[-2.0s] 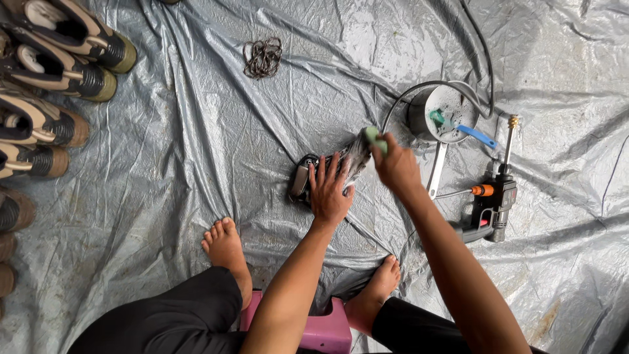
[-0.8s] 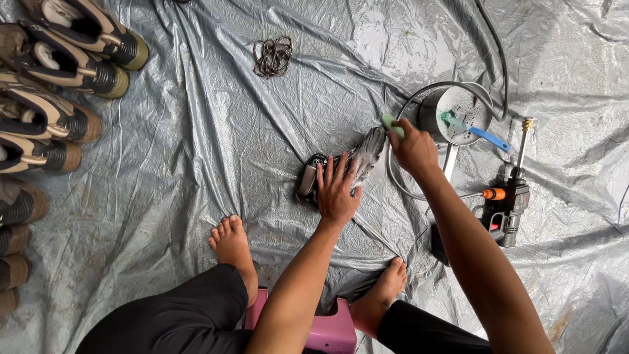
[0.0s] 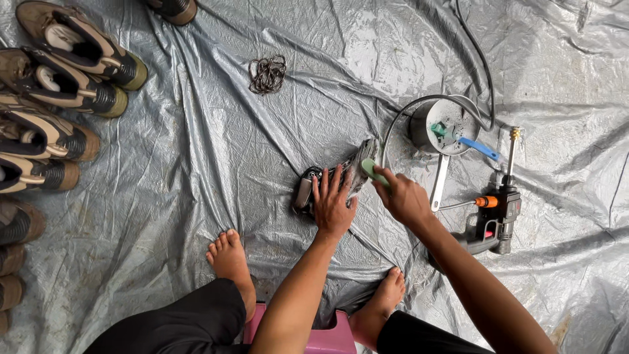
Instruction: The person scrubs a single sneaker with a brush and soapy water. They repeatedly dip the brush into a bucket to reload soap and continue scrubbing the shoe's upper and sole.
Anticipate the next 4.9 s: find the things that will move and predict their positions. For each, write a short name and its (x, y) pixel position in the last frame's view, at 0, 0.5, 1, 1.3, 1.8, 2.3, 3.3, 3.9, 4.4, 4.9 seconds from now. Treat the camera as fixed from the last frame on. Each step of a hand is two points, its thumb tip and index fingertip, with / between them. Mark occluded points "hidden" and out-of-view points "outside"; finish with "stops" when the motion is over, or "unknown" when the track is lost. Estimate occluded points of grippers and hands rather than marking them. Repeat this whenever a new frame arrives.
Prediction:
light green scrub brush: (374, 172) (374, 153) (386, 137) (456, 144) (375, 164) (384, 145) (377, 136) (371, 158) (369, 169) (380, 157)
right hand: (376, 185)/(375, 173) (372, 163)/(374, 155) (381, 147)/(384, 138) (452, 149)/(461, 145) (373, 177)/(374, 165) (380, 155)/(383, 149) (371, 146)/(374, 139) (366, 170)/(367, 163) (368, 182)/(368, 176) (373, 171)/(376, 161)

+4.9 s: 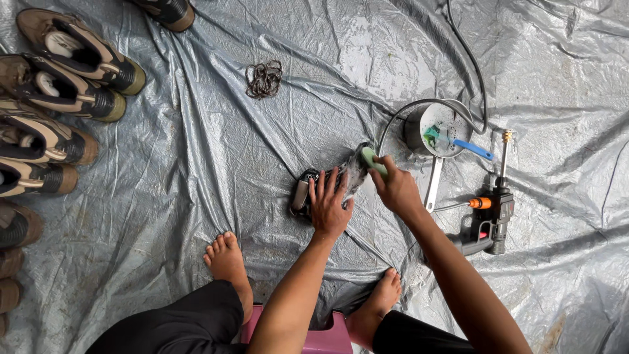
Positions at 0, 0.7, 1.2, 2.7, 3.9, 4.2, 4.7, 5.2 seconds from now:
soapy dark high-top sneaker: (330, 185) (331, 185) (330, 185) (332, 186) (355, 161) (337, 160) (344, 167) (343, 168)
light green scrub brush: (374, 160) (372, 142) (371, 139) (366, 153) (397, 148) (347, 178) (370, 172) (367, 172)
left hand: (350, 199)/(347, 174) (350, 198)/(345, 174) (350, 197)/(344, 173) (351, 198)/(346, 173) (369, 190)/(380, 156) (368, 189)/(364, 166) (371, 200)/(371, 169) (370, 197)/(370, 170)
right hand: (367, 174)/(370, 165) (368, 150)/(370, 141) (367, 148)/(368, 141) (365, 165)/(365, 155) (413, 147)/(403, 143) (355, 173)/(366, 171) (375, 167)/(387, 169) (371, 163)/(384, 171)

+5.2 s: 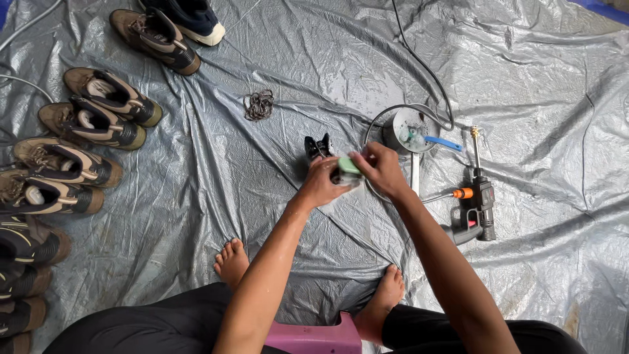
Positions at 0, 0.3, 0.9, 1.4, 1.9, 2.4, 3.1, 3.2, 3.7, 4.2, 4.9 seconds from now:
soapy dark high-top sneaker: (330, 165) (328, 166) (324, 165) (327, 167) (334, 172) (325, 188) (339, 203) (342, 201) (340, 198) (337, 204) (330, 193)
light green scrub brush: (350, 164) (345, 173) (330, 176) (336, 170) (356, 176) (354, 168) (332, 177) (342, 169) (345, 169) (337, 170) (315, 185)
left hand: (356, 187)/(354, 165) (353, 190)/(351, 167) (350, 186)/(345, 165) (354, 189)/(350, 166) (342, 204)/(343, 174) (343, 185)/(331, 160) (339, 185)/(326, 186) (340, 189)/(332, 177) (331, 191)/(322, 176) (336, 197)/(328, 181) (324, 190)/(317, 177)
right hand: (351, 155)/(364, 162) (347, 161)/(364, 170) (330, 164)/(349, 168) (336, 159)/(356, 167) (359, 166)/(375, 180) (356, 166)/(353, 166) (340, 168)/(347, 173) (352, 159)/(353, 165) (354, 165)/(355, 171) (348, 162)/(353, 168) (326, 172)/(334, 176)

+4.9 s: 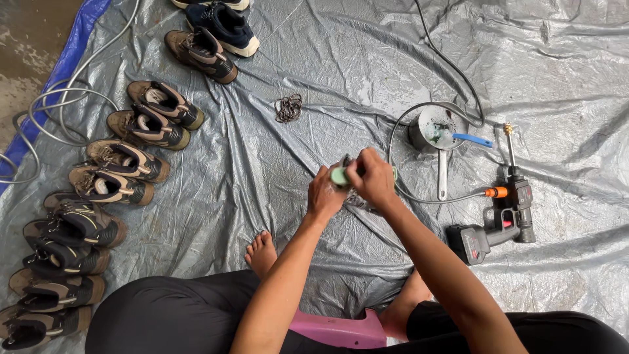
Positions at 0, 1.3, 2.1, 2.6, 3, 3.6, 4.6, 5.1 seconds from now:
light green scrub brush: (341, 176) (343, 175) (336, 185) (343, 184) (358, 169) (364, 153) (349, 179) (356, 189)
left hand: (350, 182)/(343, 169) (354, 183)/(338, 152) (347, 184)/(334, 153) (345, 187)/(338, 154) (361, 181)/(345, 156) (366, 189)/(357, 162) (350, 188)/(346, 156) (339, 185)/(318, 165)
right hand: (351, 163)/(359, 167) (349, 163)/(362, 178) (346, 172)/(353, 189) (355, 172)/(360, 188) (368, 159)/(378, 162) (353, 163)/(356, 142) (343, 192)/(347, 175) (348, 198)/(352, 184)

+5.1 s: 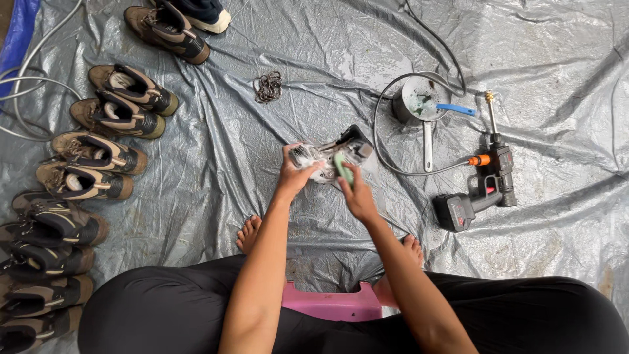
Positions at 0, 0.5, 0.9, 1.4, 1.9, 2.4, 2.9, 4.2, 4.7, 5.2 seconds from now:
soapy dark high-top sneaker: (332, 157) (327, 164) (333, 167) (339, 166) (331, 166) (337, 167) (332, 181) (335, 183) stops
light green scrub brush: (343, 169) (351, 162) (336, 167) (331, 170) (417, 120) (391, 123) (343, 155) (334, 171) (349, 152) (325, 166)
left hand: (326, 166)/(302, 147) (305, 172)/(301, 177) (319, 168)/(300, 162) (320, 171)/(298, 162) (314, 184)/(293, 178) (332, 153)/(316, 151) (335, 175)/(332, 168) (344, 186)/(334, 177) (340, 188)/(323, 180) (341, 180)/(323, 174)
right hand: (335, 178)/(338, 164) (346, 171)/(346, 164) (332, 179)/(334, 169) (330, 179)/(331, 168) (410, 126)/(416, 116) (385, 134)/(388, 120) (341, 164)/(342, 155) (338, 181)/(336, 171) (348, 160)/(350, 153) (330, 174)/(327, 171)

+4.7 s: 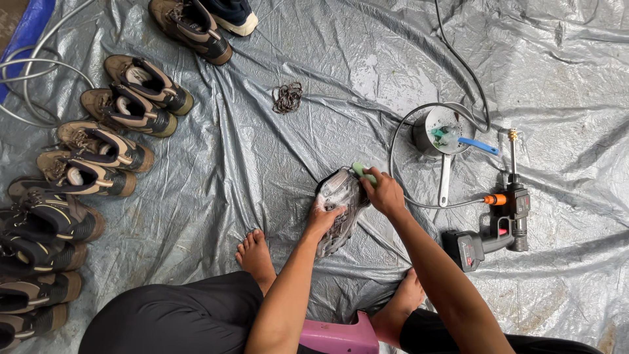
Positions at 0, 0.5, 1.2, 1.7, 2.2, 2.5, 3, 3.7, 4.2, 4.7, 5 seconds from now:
light green scrub brush: (363, 173) (337, 186) (348, 174) (332, 188) (360, 179) (328, 231) (351, 201) (340, 226) (360, 191) (387, 175) (396, 188)
left hand: (348, 208)/(331, 196) (351, 202)/(332, 191) (348, 208)/(331, 195) (347, 210)/(335, 202) (347, 208)/(336, 198) (327, 185)/(326, 197) (327, 184)/(329, 194) (336, 183)/(322, 187) (334, 185)/(322, 192) (338, 181)/(328, 183) (352, 189)/(345, 178)
right hand: (361, 182)/(363, 174) (341, 196)/(338, 191) (349, 184)/(347, 177) (337, 197)/(335, 190) (360, 186)/(363, 180) (338, 239)/(330, 233) (355, 213)/(353, 204) (348, 234)/(345, 227) (360, 202)/(362, 194) (384, 183)/(389, 178) (381, 183)/(386, 199)

